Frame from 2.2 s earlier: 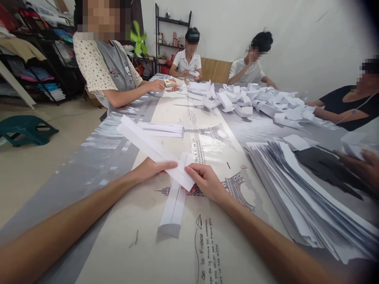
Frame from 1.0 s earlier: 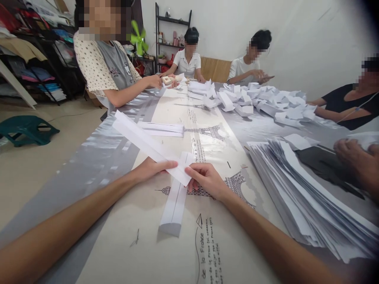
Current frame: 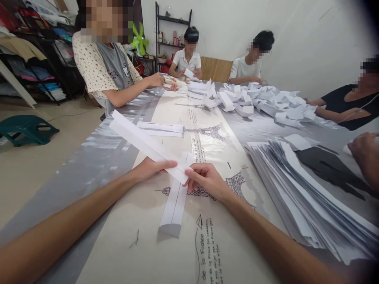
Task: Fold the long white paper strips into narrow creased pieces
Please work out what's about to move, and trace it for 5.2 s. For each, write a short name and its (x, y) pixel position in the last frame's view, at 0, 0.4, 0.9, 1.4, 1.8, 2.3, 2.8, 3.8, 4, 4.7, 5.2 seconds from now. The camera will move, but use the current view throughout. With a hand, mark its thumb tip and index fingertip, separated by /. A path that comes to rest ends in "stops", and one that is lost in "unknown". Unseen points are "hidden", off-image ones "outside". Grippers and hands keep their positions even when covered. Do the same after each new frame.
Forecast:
long white paper strip: (152, 148) (154, 148) (151, 146) (157, 151) (159, 152) (160, 149) (160, 149) (163, 153) (163, 154) (163, 151) (161, 151)
left hand: (177, 163)/(169, 167) (176, 159)/(164, 167) (176, 159)/(164, 168) (157, 136)/(168, 143) (153, 133)/(160, 136) (168, 148)/(163, 153) (169, 149)/(161, 158) (175, 155)/(166, 163) (175, 155)/(167, 164) (164, 141)/(158, 151) (154, 134)/(151, 140)
right hand: (186, 171)/(185, 185) (186, 172)/(189, 185) (186, 170)/(194, 183) (186, 170)/(191, 181) (185, 170)/(191, 180) (187, 168)/(194, 179) (187, 170)/(190, 178) (183, 174)/(186, 182) (183, 174)/(188, 183) (183, 176)/(192, 187) (182, 177)/(191, 184)

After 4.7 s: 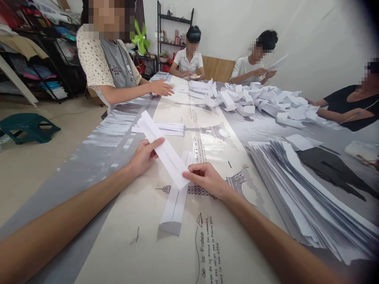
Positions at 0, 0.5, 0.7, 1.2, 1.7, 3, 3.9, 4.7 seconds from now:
long white paper strip: (163, 149) (162, 149) (161, 149) (170, 140) (175, 140) (173, 143) (184, 159) (179, 162)
left hand: (165, 139)/(158, 150) (155, 132)/(152, 139) (154, 132)/(151, 138) (152, 134)/(145, 139) (149, 131)/(151, 134) (150, 135)/(143, 133) (183, 158)/(183, 159) (178, 151)/(176, 163)
right hand: (184, 174)/(193, 185) (183, 175)/(191, 183) (184, 172)/(191, 181) (207, 150)/(203, 152) (211, 148)/(210, 151) (209, 155)/(211, 156) (189, 166)/(189, 156) (182, 171)/(183, 171)

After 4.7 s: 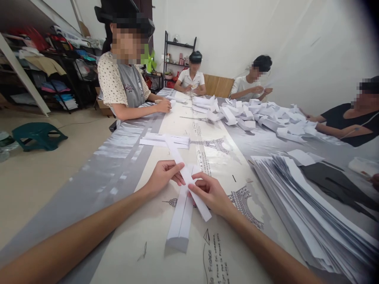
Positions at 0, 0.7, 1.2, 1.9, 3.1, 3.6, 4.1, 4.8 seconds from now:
long white paper strip: (187, 175) (183, 173) (189, 176) (188, 176) (190, 180) (188, 180) (187, 184) (186, 186)
left hand: (186, 164)/(183, 176) (184, 163)/(185, 169) (186, 166)/(192, 167) (186, 167)/(192, 169) (191, 173)/(189, 181) (189, 169)/(189, 177) (189, 175)/(186, 180) (189, 180)/(185, 183)
right hand: (190, 185)/(190, 184) (191, 182)/(197, 197) (191, 183)/(192, 192) (191, 185)/(196, 193) (193, 181)/(195, 193) (192, 183)/(195, 195) (192, 185)/(200, 197) (191, 185)/(194, 197)

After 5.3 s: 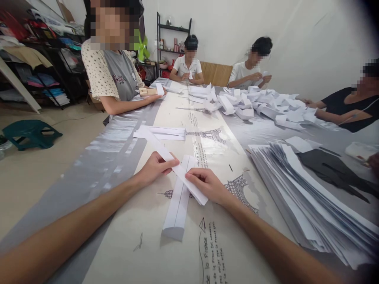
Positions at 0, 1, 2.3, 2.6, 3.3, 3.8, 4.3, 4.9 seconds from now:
long white paper strip: (174, 164) (163, 152) (160, 150) (161, 150) (154, 154) (160, 157) (170, 162) (175, 165)
left hand: (179, 160)/(172, 168) (174, 151)/(176, 157) (171, 149)/(172, 154) (175, 154)/(175, 160) (183, 167)/(179, 176) (181, 162)/(182, 173) (172, 147)/(178, 159) (154, 134)/(158, 141)
right hand: (186, 175)/(192, 188) (193, 166)/(195, 181) (192, 167)/(193, 182) (191, 168)/(190, 180) (186, 176)/(185, 185) (185, 176)/(186, 185) (185, 178)/(188, 187) (189, 175)/(190, 184)

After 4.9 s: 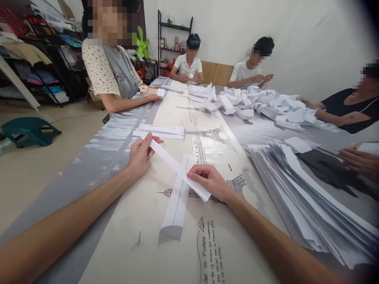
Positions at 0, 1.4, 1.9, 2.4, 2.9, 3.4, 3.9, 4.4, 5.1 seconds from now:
long white paper strip: (174, 164) (178, 167) (176, 159) (178, 157) (179, 158) (180, 156) (185, 164) (205, 157) (210, 181)
left hand: (154, 133)/(158, 140) (160, 139)/(165, 144) (159, 140)/(163, 146) (157, 140)/(159, 145) (158, 140)/(159, 144) (161, 138)/(163, 143) (165, 142)/(161, 145) (176, 159)/(171, 164) (190, 177)/(195, 176)
right hand: (188, 174)/(189, 183) (185, 179)/(182, 171) (196, 174)/(188, 170) (199, 170)/(190, 165) (198, 172)/(194, 168) (201, 169)/(204, 171) (200, 181)/(199, 181) (232, 154)/(234, 155) (210, 163)/(213, 152)

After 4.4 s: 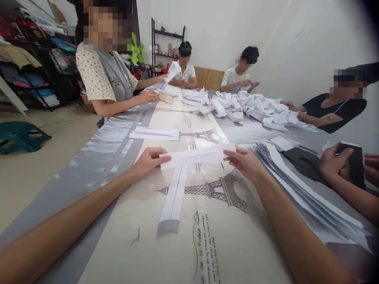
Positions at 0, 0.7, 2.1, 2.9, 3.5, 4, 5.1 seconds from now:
long white paper strip: (198, 156) (204, 178) (191, 178) (190, 178) (189, 179) (189, 176) (189, 176)
long white paper strip: (176, 191) (177, 191) (177, 179) stops
left hand: (171, 158)/(167, 163) (185, 175)/(190, 174) (186, 178)/(186, 165) stops
right hand: (223, 153)/(225, 154) (204, 161)/(206, 151) (192, 172)/(186, 168) (195, 217)/(191, 213) (196, 223)/(190, 217) (197, 208)/(192, 209) (192, 209)/(190, 215)

